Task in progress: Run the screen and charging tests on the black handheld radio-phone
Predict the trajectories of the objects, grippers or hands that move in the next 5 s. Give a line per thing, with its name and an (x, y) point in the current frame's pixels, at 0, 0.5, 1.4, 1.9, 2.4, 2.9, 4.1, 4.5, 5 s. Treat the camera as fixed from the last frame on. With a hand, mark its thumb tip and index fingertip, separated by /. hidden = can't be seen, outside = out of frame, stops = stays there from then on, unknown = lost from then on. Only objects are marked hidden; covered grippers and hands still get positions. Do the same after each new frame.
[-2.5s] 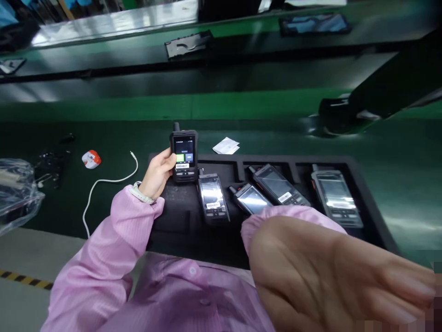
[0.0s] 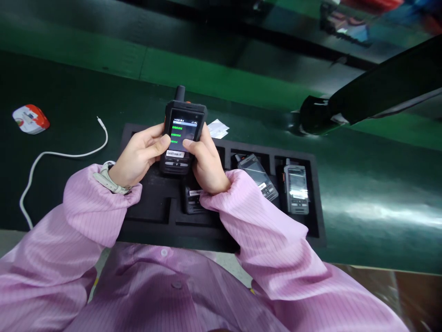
left hand: (178, 135)/(184, 128) (182, 137)/(185, 127) (171, 131)/(177, 116) (170, 134)/(167, 124) (169, 133)/(160, 122) (171, 132)/(159, 118) (173, 130)/(168, 123) (176, 134)/(171, 124) (175, 133)/(168, 120)
right hand: (182, 140)/(180, 125) (198, 125)/(178, 122) (193, 125)/(175, 121) (183, 132)/(177, 124) (178, 145)/(182, 121) (171, 143)/(178, 118) (178, 140)/(179, 125) stops

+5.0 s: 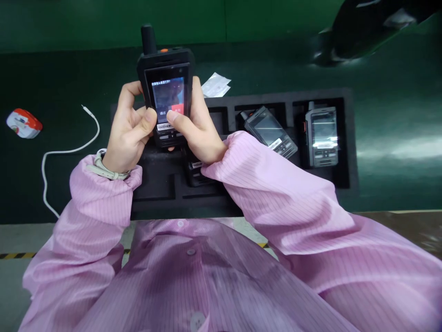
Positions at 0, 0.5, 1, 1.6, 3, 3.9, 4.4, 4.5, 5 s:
left hand: (158, 106)/(147, 92) (159, 106)/(149, 92) (158, 108)/(150, 95) (158, 106)/(151, 97) (158, 105)/(164, 93) (153, 123)/(147, 100) stops

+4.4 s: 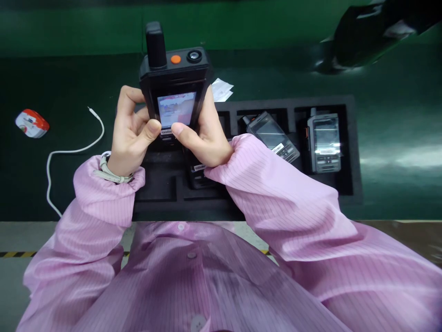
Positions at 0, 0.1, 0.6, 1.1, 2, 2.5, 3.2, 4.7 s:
black handheld radio-phone: (176, 100) (176, 99) (176, 99) (177, 100) (177, 109) (174, 107) (170, 106) (178, 102)
left hand: (156, 125)/(151, 105) (156, 124)/(152, 105) (158, 123)/(151, 104) (152, 121)/(151, 100) (169, 136)/(157, 116) (157, 122)/(153, 110) (155, 112)/(153, 109) (156, 131)/(148, 105)
right hand: (175, 128)/(161, 81) (175, 127)/(161, 81) (174, 126)/(162, 82) (174, 127)/(164, 82) (182, 164)/(165, 99) (183, 109)/(162, 92) (174, 111)/(167, 81) (163, 138)/(165, 69)

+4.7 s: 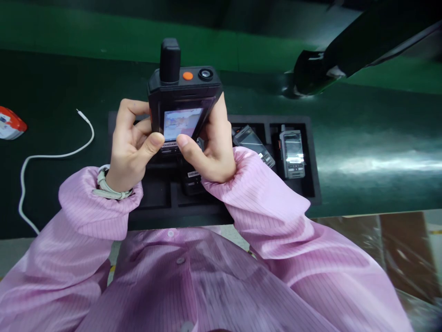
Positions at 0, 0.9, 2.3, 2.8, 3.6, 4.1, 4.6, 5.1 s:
black handheld radio-phone: (183, 113) (183, 112) (187, 137) (169, 121) (177, 123) stops
left hand: (162, 139)/(150, 112) (163, 139)/(152, 113) (173, 158)/(185, 157) (158, 121)/(151, 121) (166, 124)/(165, 110) (172, 126)/(178, 112) (169, 124)/(176, 112) (167, 123)/(177, 114)
right hand: (172, 145)/(170, 81) (175, 150)/(168, 91) (150, 180)/(178, 83) (162, 129)/(171, 94) (192, 104)/(168, 100) (179, 113)/(166, 93) (179, 112)/(166, 92) (195, 97)/(165, 95)

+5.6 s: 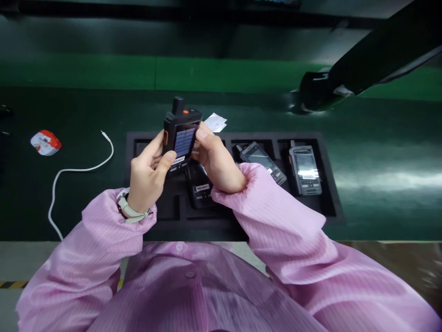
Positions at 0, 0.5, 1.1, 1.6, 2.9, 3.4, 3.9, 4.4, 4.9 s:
black handheld radio-phone: (181, 142) (186, 142) (182, 141) (165, 131) (167, 138) (165, 131) (168, 138) (173, 139) (171, 159)
left hand: (174, 149)/(171, 127) (183, 159)/(181, 132) (179, 153)/(172, 130) (162, 134)/(164, 125) (153, 152)/(159, 129) (155, 137)/(163, 125) (161, 135)/(166, 127) (162, 139)/(164, 124) (152, 149)/(187, 140)
right hand: (194, 126)/(175, 127) (168, 140)/(185, 112) (165, 145)/(189, 103) (155, 168)/(179, 120) (188, 148)/(174, 131) (183, 135)/(168, 132) (171, 140)/(168, 141) (168, 149)/(169, 139) (173, 163)/(169, 168)

